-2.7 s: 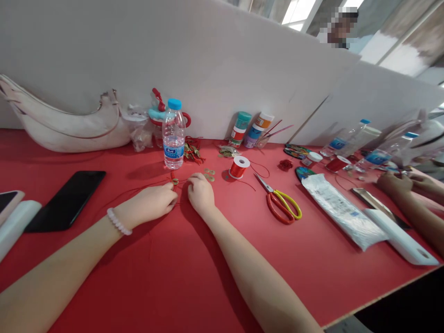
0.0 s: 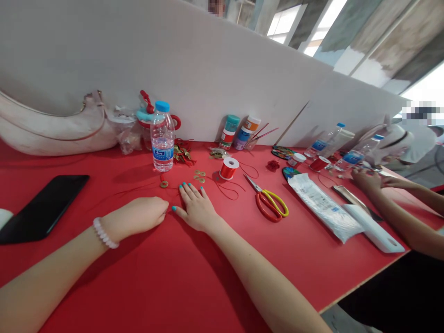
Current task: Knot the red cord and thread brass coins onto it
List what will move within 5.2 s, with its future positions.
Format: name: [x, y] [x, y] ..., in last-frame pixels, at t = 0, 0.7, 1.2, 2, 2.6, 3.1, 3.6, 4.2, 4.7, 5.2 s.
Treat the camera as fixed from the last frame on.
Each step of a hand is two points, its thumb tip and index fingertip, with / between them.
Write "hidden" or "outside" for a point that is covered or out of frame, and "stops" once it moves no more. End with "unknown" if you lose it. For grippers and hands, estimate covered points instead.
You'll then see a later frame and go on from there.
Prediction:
left hand: [163, 211]/[160, 217] [160, 214]/[159, 217] [167, 204]/[158, 201] [163, 198]/[152, 202] [159, 203]/[154, 210] [149, 212]/[145, 221] [161, 209]/[154, 217] [165, 204]/[161, 212] [163, 210]/[159, 219] [162, 210]/[157, 220]

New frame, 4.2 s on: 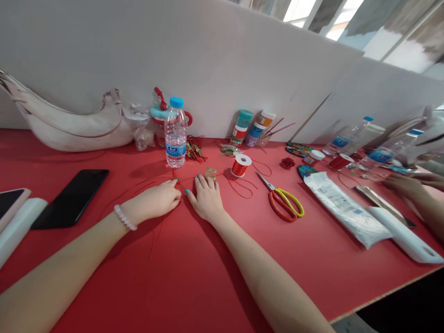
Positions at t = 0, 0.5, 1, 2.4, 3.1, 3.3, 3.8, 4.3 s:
left hand: [178, 199]/[174, 206] [176, 204]/[172, 213] [175, 205]/[171, 213] [143, 186]/[144, 188] [159, 197]/[159, 200] [161, 199]/[159, 203] [167, 196]/[165, 199] [163, 201]/[167, 203]
right hand: [187, 191]/[194, 178] [186, 187]/[194, 175] [187, 181]/[196, 170] [164, 208]/[162, 209] [184, 196]/[176, 192] [184, 193]/[176, 191] [177, 197]/[171, 194] [177, 204]/[170, 196]

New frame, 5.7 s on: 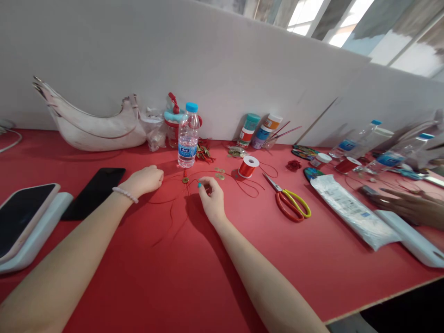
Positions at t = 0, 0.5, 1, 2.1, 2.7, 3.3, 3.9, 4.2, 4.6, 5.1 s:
left hand: [162, 181]/[161, 182] [183, 186]/[192, 182] [188, 189]/[186, 194] [172, 168]/[170, 172] [157, 159]/[158, 159] [173, 180]/[175, 161] [176, 175]/[170, 159] [170, 171]/[164, 155] [178, 175]/[174, 162] [173, 180]/[182, 178]
right hand: [202, 186]/[200, 182] [194, 194]/[188, 190] [194, 193]/[187, 187] [182, 206]/[172, 193] [172, 263]/[170, 226] [176, 268]/[175, 226] [175, 265]/[175, 225] unknown

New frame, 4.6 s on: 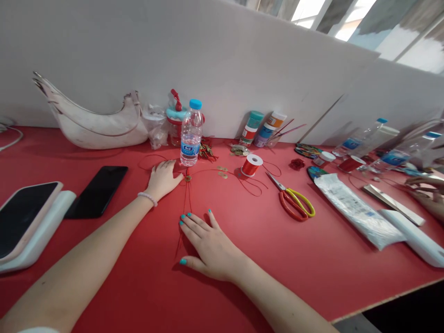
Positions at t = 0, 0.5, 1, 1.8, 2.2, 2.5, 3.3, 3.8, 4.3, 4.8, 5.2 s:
left hand: [181, 173]/[176, 160] [176, 178]/[185, 176] [175, 177]/[183, 169] [177, 176]/[185, 166] [178, 178]/[186, 168] [180, 177]/[185, 166] [187, 178]/[183, 163] [188, 179]/[183, 163] [186, 176]/[183, 163] [154, 173]/[156, 172] [150, 178]/[154, 178]
right hand: [179, 263]/[179, 224] [181, 261]/[179, 225] [180, 263]/[179, 224] [181, 261]/[179, 224] [180, 262]/[179, 224] [179, 265]/[179, 224] [176, 286]/[179, 229] [173, 300]/[178, 232] [171, 312]/[176, 239] [171, 288]/[174, 239] [176, 273]/[174, 239]

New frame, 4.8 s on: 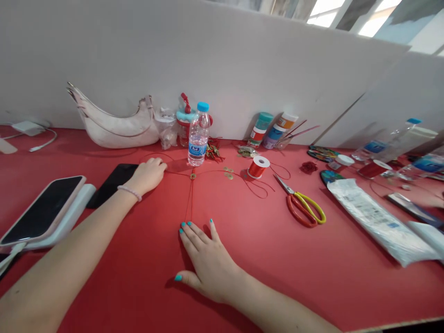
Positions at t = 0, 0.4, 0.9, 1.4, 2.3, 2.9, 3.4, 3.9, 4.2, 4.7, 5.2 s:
left hand: [163, 172]/[165, 171] [159, 176]/[162, 176] [199, 192]/[208, 190] [194, 193]/[203, 190] [191, 199]/[195, 195] [183, 192]/[185, 190] [184, 192]/[183, 193] [191, 200]/[184, 196] [184, 196]/[183, 197] [175, 195]/[182, 194] [183, 191]/[183, 194]
right hand: [172, 276]/[178, 233] [177, 264]/[178, 233] [206, 221]/[196, 213] [238, 196]/[226, 178] [263, 188]/[261, 186] [259, 186]/[256, 184] [255, 179]/[254, 180] [227, 205]/[224, 206] [215, 210]/[214, 207] [212, 204]/[211, 207] [207, 202]/[206, 204]

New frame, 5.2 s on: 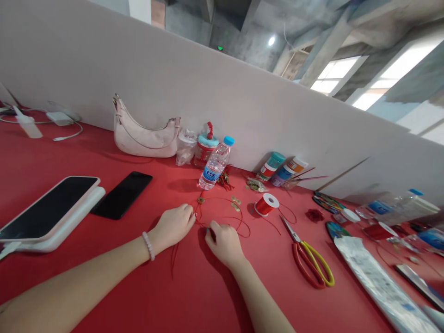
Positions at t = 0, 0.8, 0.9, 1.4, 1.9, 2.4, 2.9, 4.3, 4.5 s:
left hand: [190, 214]/[189, 217] [190, 211]/[194, 208] [190, 211]/[194, 208] [187, 209]/[187, 211] [182, 196]/[183, 192] [176, 191]/[176, 177] [190, 212]/[187, 193] [194, 222]/[189, 195] [194, 223]/[188, 196]
right hand: [212, 232]/[210, 234] [209, 231]/[207, 234] [209, 231]/[207, 234] [209, 231]/[207, 234] [216, 227]/[208, 215] [236, 216]/[236, 208] [233, 215]/[237, 202] [212, 222]/[220, 208] [211, 222]/[218, 209]

